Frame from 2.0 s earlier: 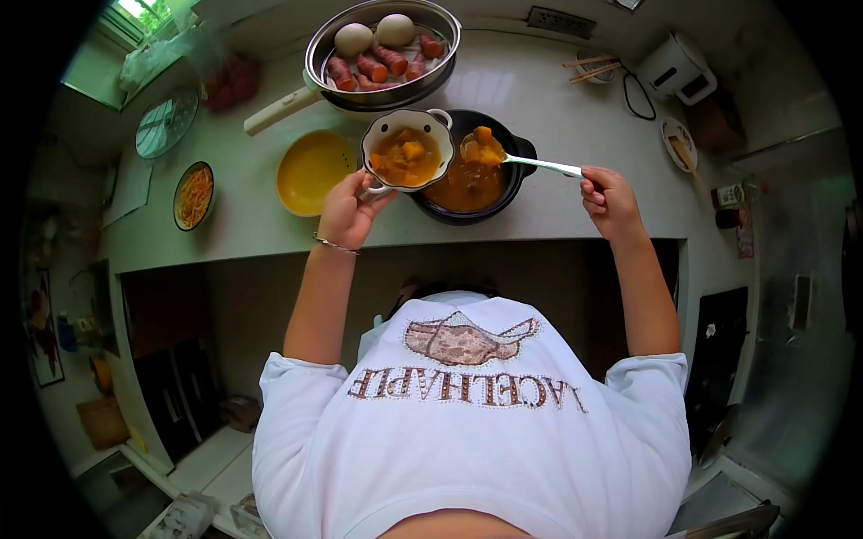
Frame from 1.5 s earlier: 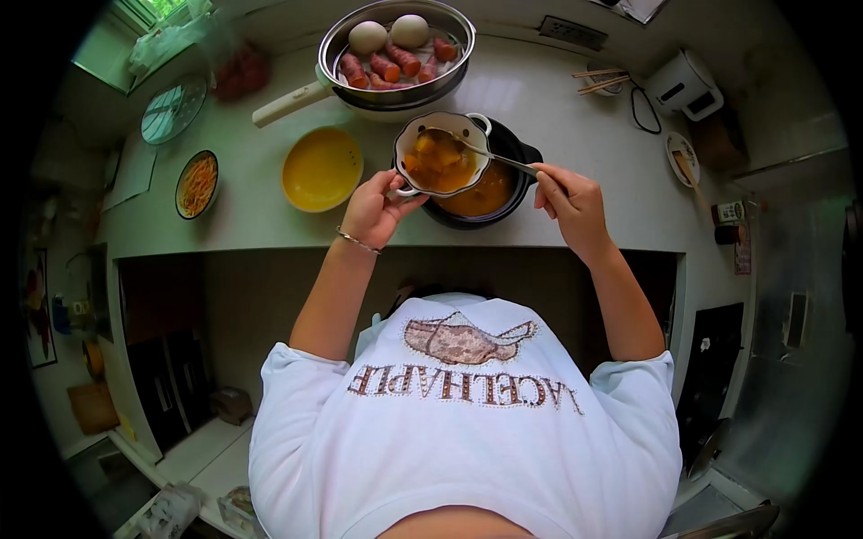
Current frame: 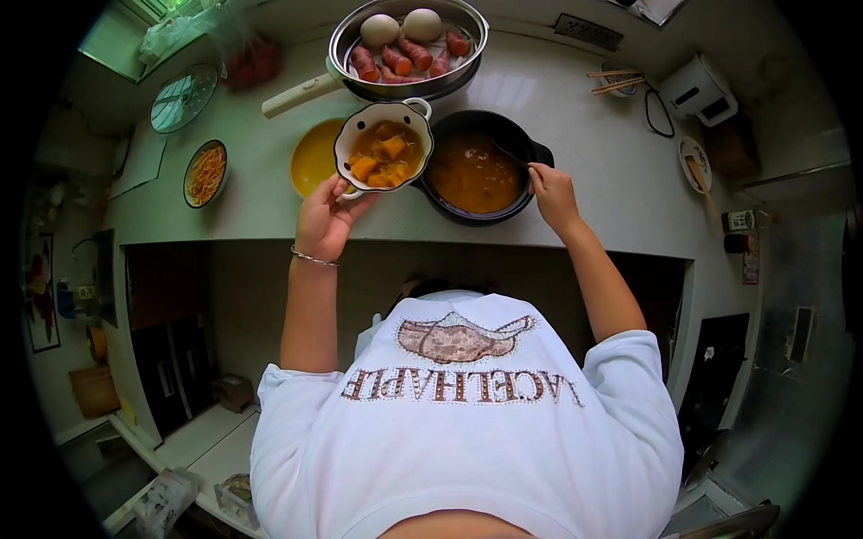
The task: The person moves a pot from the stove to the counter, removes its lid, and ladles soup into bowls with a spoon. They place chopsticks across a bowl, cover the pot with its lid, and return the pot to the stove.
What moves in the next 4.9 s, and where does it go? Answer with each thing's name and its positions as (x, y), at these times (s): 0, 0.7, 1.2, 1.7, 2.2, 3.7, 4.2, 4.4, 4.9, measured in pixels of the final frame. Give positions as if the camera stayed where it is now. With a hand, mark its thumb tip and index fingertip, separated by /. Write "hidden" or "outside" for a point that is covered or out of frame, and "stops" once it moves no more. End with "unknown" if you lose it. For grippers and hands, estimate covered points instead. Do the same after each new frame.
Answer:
white scalloped two-handled bowl: (384, 147) (392, 146) (409, 143) (433, 148) (456, 152) (392, 152) (368, 155) (372, 155) (406, 144)
metal soup ladle: (512, 156) (493, 193) (523, 185) (536, 162) (506, 147) (533, 146) (503, 179) (500, 187) (527, 183)
left hand: (336, 177)/(338, 186) (344, 173)/(345, 182) (360, 166)/(362, 173) (389, 166)/(391, 173) (404, 168)/(411, 173) (346, 178)/(345, 187) (324, 186)/(325, 194) (326, 184)/(328, 192) (357, 168)/(357, 176)
right hand: (535, 168)/(531, 167) (536, 193)/(530, 196) (568, 194)/(567, 200) (606, 174)/(602, 181) (549, 188)/(543, 167) (584, 166)/(573, 166) (538, 174)/(534, 180) (538, 181)/(539, 186) (575, 189)/(575, 194)

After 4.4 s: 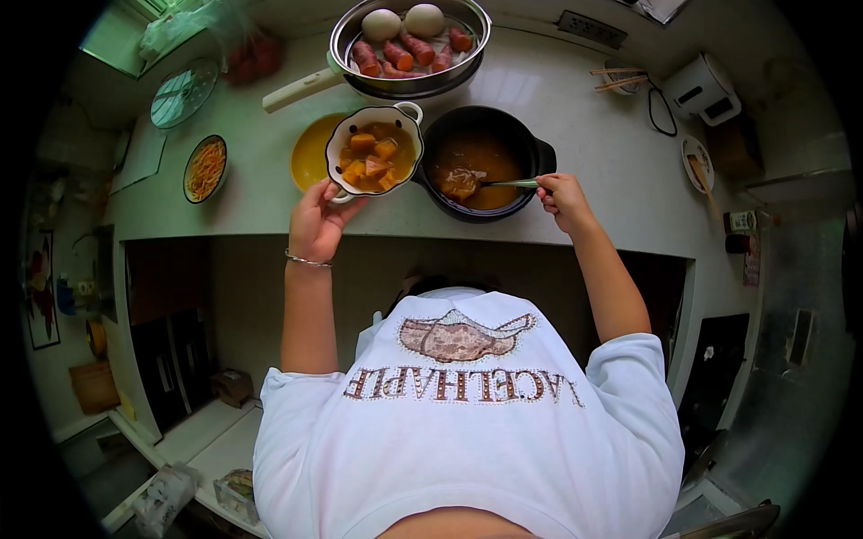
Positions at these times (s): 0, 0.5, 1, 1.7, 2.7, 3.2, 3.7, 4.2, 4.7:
white scalloped two-handled bowl: (374, 151) (408, 140) (444, 140) (459, 142) (399, 145) (396, 145) (415, 139) (443, 142) (449, 138)
metal soup ladle: (502, 183) (529, 180) (536, 143) (529, 122) (511, 173) (499, 182) (535, 165) (513, 136) (500, 125)
left hand: (327, 180)/(329, 188) (359, 163)/(359, 172) (396, 155)/(398, 163) (409, 156)/(419, 161) (351, 170)/(353, 178) (350, 172)/(351, 181) (367, 159)/(370, 166) (398, 157)/(402, 163) (401, 156)/(409, 160)
right hand: (541, 178)/(542, 184) (577, 186)/(577, 192) (610, 154)/(606, 161) (585, 176)/(581, 152) (549, 174)/(542, 183) (545, 181)/(544, 187) (591, 171)/(591, 177) (583, 140)/(574, 145) (553, 172)/(545, 150)

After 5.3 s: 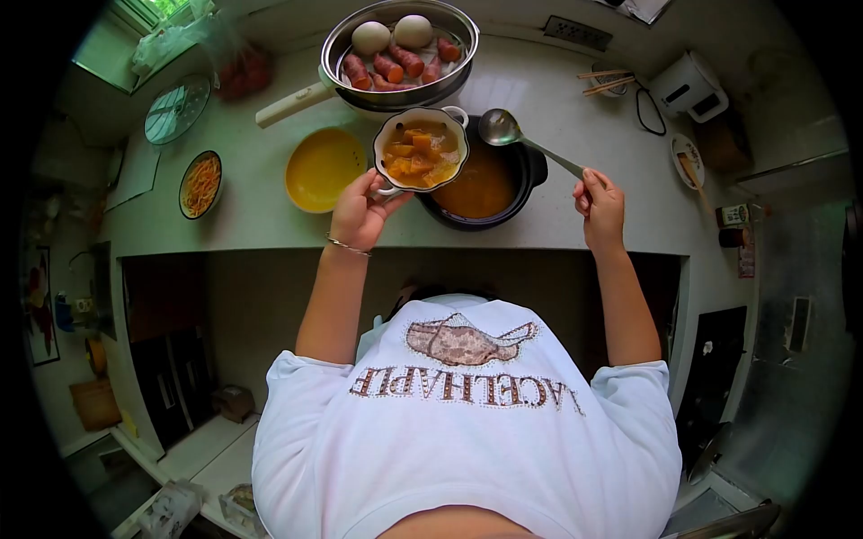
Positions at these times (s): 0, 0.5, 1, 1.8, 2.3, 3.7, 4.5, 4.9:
white scalloped two-handled bowl: (421, 150) (404, 152) (399, 152) (429, 152) (440, 152) (380, 174) (646, 184) (648, 199)
metal soup ladle: (537, 148) (502, 183) (500, 191) (518, 148) (494, 133) (496, 185) stops
left hand: (374, 171)/(376, 179) (357, 177)/(361, 183) (355, 177)/(356, 184) (387, 169)/(389, 177) (392, 169)/(400, 174) (334, 205)/(337, 213) (612, 179)/(620, 186) (636, 187)/(638, 194)
right hand: (593, 170)/(579, 166) (538, 184)/(532, 192) (547, 190)/(546, 196) (590, 149)/(589, 158) (547, 180)/(541, 158) (528, 178)/(537, 186) (691, 185)/(677, 183) (674, 206)/(672, 210)

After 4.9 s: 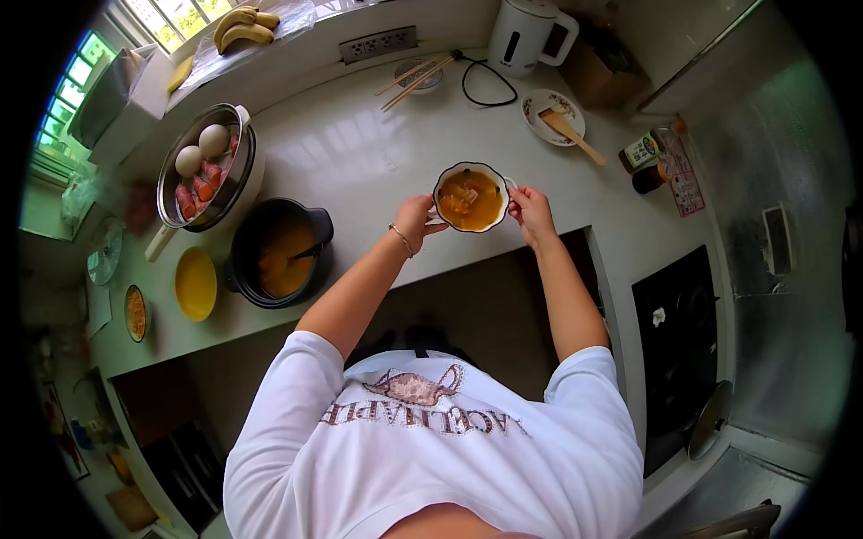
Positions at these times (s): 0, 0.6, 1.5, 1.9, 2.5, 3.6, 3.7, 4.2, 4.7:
white scalloped two-handled bowl: (471, 197) (486, 163) stops
pair of wooden chopsticks: (417, 84) (417, 84) (417, 84) (411, 89) (409, 87) (623, 174) (619, 173) (607, 172) (570, 166)
pair of wooden chopsticks: (409, 74) (409, 74) (409, 74) (409, 74) (409, 74) (448, 61) (482, 76) (505, 135) (513, 129)
left hand: (437, 194)/(444, 200) (455, 152)/(461, 158) (374, 96)/(368, 95) (395, 115)/(387, 119) (424, 172)/(422, 171) (439, 73)/(443, 65) (473, 92)/(483, 75) (495, 158)/(496, 134) (495, 152)/(497, 130)
right hand: (512, 187)/(511, 194) (523, 161)/(522, 166) (545, 153)/(545, 150) (448, 67)/(440, 65) (433, 72)/(430, 70) (620, 187)/(623, 180) (616, 184)/(619, 177) (606, 184)/(610, 178) (569, 177)/(569, 173)

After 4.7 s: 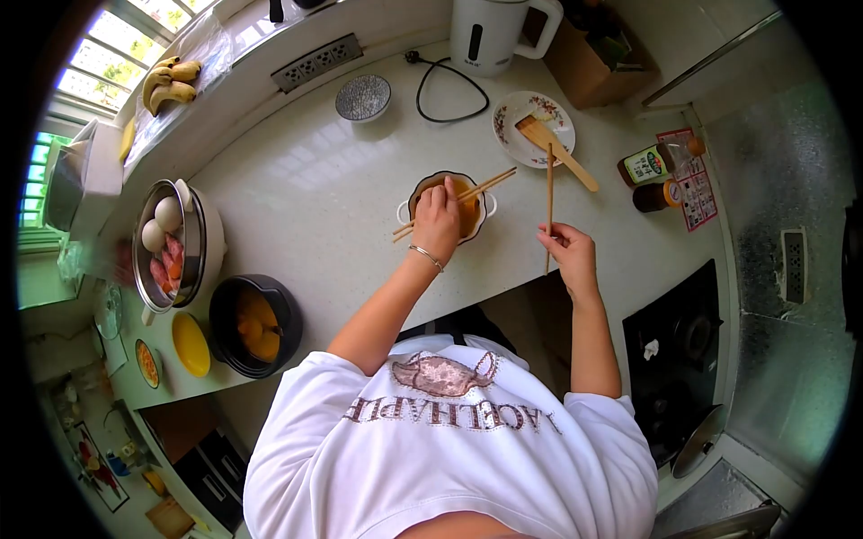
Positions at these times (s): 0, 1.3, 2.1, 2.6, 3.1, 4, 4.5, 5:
white scalloped two-handled bowl: (448, 208) (396, 186) (319, 166) (298, 169) stops
crackle-patterned bowl: (363, 98) (363, 98) (363, 98) (363, 98) (363, 98) (375, 68) (347, 259) (251, 416)
pair of wooden chopsticks: (549, 209) (523, 203) (495, 190) (492, 191) (515, 192) (545, 188) (477, 190) (323, 350)
pair of wooden chopsticks: (456, 202) (306, 153) stops
left hand: (450, 207)/(450, 179) (353, 191)/(358, 195) (284, 173)/(286, 181) (265, 175)/(267, 177) (331, 96)/(324, 99) (343, 83)/(347, 75) (320, 311)/(322, 252) (258, 446)/(251, 416)
right hand: (541, 236)/(543, 228) (512, 225)/(513, 223) (487, 216)/(489, 214) (485, 215)/(487, 213) (505, 217)/(507, 215) (534, 212)/(535, 209) (473, 218)/(473, 213) (341, 371)/(337, 357)

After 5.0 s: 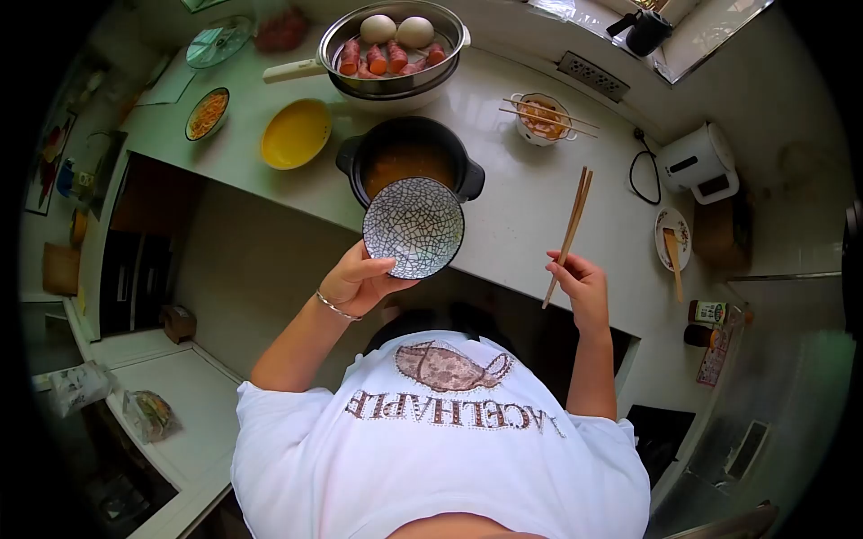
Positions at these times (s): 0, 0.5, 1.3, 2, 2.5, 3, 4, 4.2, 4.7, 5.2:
metal soup ladle: (436, 187) (436, 187) (436, 187) (436, 187) (436, 187) (436, 187) (423, 186) (420, 182) (452, 161) (415, 197)
crackle-patterned bowl: (413, 228) (300, 236) (470, 249) (441, 249) (452, 251) (480, 243) (296, 165) (295, 167) (297, 173) (309, 164)
pair of wooden chopsticks: (569, 237) (472, 231) (666, 230) (662, 224) (657, 219) (672, 219) (641, 216) stops
left hand: (395, 261)/(409, 228) (286, 269)/(291, 236) (456, 279)/(452, 230) (434, 281)/(428, 244) (445, 282)/(438, 250) (473, 271)/(465, 235) (270, 180)/(284, 161) (270, 182)/(283, 164) (273, 190)/(282, 172) (285, 179)/(292, 163)
right hand: (552, 264)/(551, 254) (463, 267)/(464, 252) (660, 223)/(665, 218) (664, 241)/(669, 239) (662, 242)/(667, 239) (684, 240)/(678, 238) (442, 181)/(462, 191) (428, 185)/(443, 191) (461, 166)/(468, 166) (434, 192)/(438, 200)

